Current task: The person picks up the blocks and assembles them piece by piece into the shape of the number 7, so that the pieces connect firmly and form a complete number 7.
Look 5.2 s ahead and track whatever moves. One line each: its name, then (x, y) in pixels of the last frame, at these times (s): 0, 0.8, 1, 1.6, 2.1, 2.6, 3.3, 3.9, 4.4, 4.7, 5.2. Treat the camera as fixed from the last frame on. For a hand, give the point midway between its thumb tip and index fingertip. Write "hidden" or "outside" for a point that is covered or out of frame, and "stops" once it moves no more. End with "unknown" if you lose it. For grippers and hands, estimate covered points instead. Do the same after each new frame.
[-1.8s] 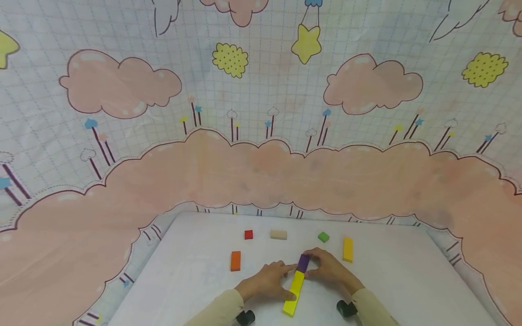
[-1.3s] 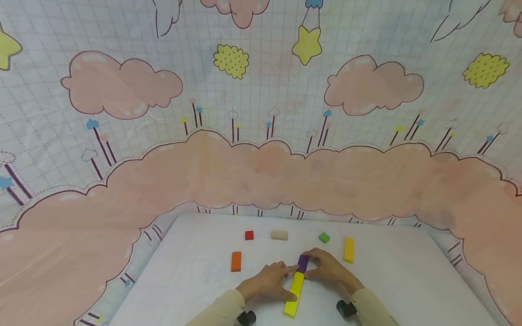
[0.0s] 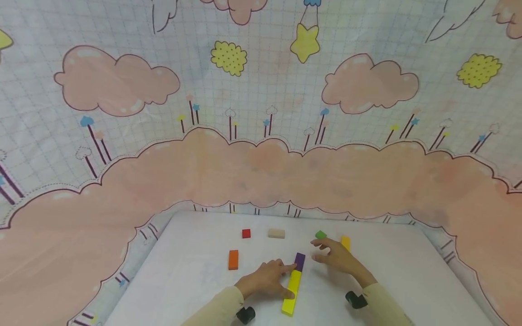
golden yellow rectangular block: (346, 244) (346, 244) (346, 244) (346, 244) (346, 244) (346, 244) (345, 248) (344, 248) (344, 245) (341, 242) (335, 239)
right hand: (306, 249) (326, 240) (330, 240) (338, 241) (339, 240) (339, 243) (339, 248) (338, 248) (338, 244) (334, 241) (328, 238)

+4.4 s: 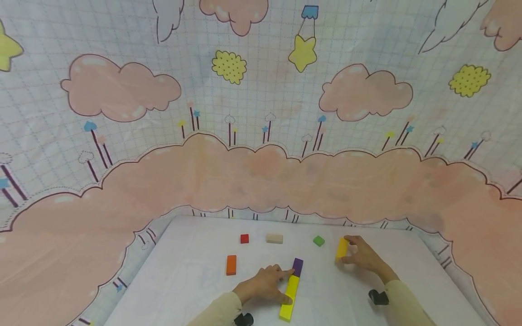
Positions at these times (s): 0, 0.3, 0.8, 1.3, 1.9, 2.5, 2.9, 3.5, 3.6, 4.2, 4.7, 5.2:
golden yellow rectangular block: (342, 250) (339, 247) (332, 243) (325, 242) (315, 245) (306, 249) (303, 252) stops
right hand: (336, 249) (332, 246) (325, 243) (318, 241) (308, 244) (298, 248) stops

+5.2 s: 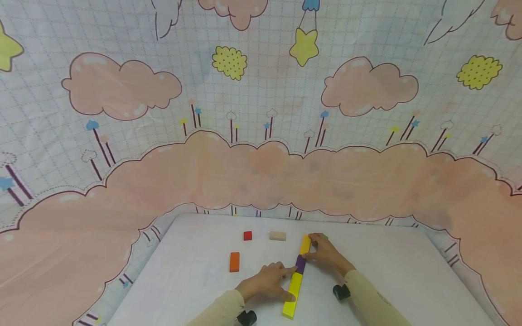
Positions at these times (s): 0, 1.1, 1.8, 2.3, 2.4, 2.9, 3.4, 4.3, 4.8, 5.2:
right hand: (299, 246) (300, 244) (300, 245) (301, 245) (301, 245) (300, 245) (301, 244) (306, 243) (313, 236) (319, 230)

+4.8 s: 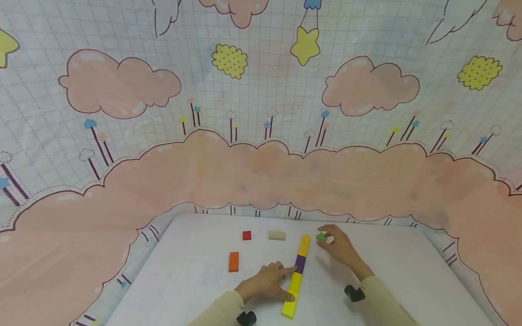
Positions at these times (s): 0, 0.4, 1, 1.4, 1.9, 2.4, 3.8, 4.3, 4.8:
small green block: (321, 237) (321, 237) (321, 237) (321, 237) (321, 237) (322, 236) (316, 231) (311, 231) (310, 230)

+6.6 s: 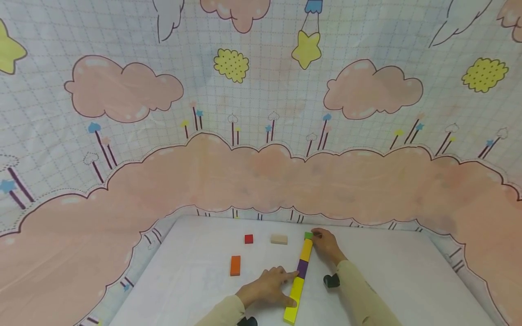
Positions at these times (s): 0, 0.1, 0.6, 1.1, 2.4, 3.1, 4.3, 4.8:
left hand: (293, 288) (292, 288) (292, 288) (293, 288) (293, 288) (293, 286) (269, 250) (269, 240)

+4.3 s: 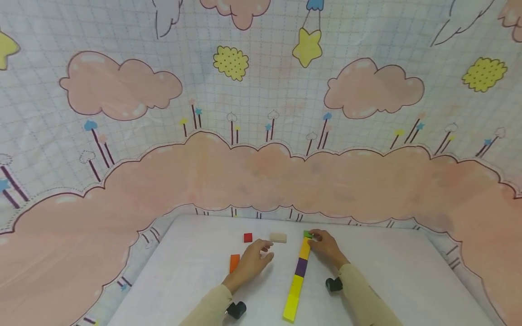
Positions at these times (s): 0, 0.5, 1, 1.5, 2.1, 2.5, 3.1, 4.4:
plain wooden block: (278, 237) (278, 237) (278, 237) (278, 237) (278, 239) (279, 238) (279, 238) (287, 231)
left hand: (268, 250) (269, 240) (269, 235) (271, 231) (271, 235) (270, 238) (270, 238) (278, 231)

